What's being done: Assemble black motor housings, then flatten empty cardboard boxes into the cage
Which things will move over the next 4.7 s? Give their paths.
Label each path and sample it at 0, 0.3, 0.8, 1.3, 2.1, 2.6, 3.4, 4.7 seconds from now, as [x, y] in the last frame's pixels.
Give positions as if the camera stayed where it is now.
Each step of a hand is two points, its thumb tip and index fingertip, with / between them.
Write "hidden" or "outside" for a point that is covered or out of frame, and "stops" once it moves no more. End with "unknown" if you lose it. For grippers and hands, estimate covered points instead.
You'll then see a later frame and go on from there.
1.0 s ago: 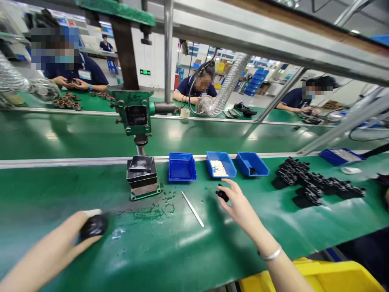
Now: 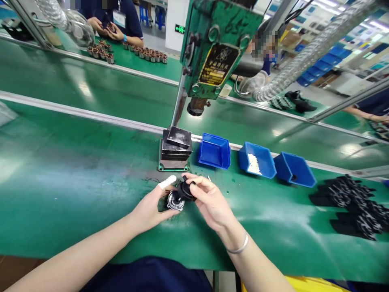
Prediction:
black motor cap with shaft: [187, 189] [177, 193] [175, 197] [176, 197] [187, 121] [191, 118] [177, 201] [174, 201]
black motor housing with silver rim: [175, 201] [174, 200] [173, 202] [174, 200] [182, 131] [184, 127] [175, 202] [173, 202]
press lever with red knob: [277, 24] [277, 24] [277, 24] [277, 24] hidden hidden outside outside
left hand: [176, 209]/[172, 178] [176, 210]/[173, 180] [176, 209]/[178, 188] [175, 208]/[180, 195] [190, 139]/[186, 121] [188, 138]/[185, 117] [177, 213]/[180, 197] [174, 211]/[178, 200]
right hand: [191, 186]/[190, 183] [181, 196]/[180, 191] [176, 202]/[181, 187] [175, 204]/[180, 186] unknown

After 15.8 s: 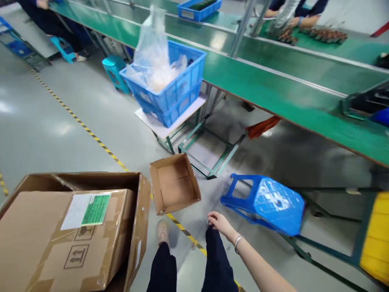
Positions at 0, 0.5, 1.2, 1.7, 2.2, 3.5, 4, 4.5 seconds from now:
right hand: [210, 218]/[207, 217] [185, 240]/[185, 240] [196, 268]/[197, 270] [192, 253]/[192, 256] [175, 237]/[172, 230] [297, 116]/[300, 118] [239, 179]/[239, 178] unknown

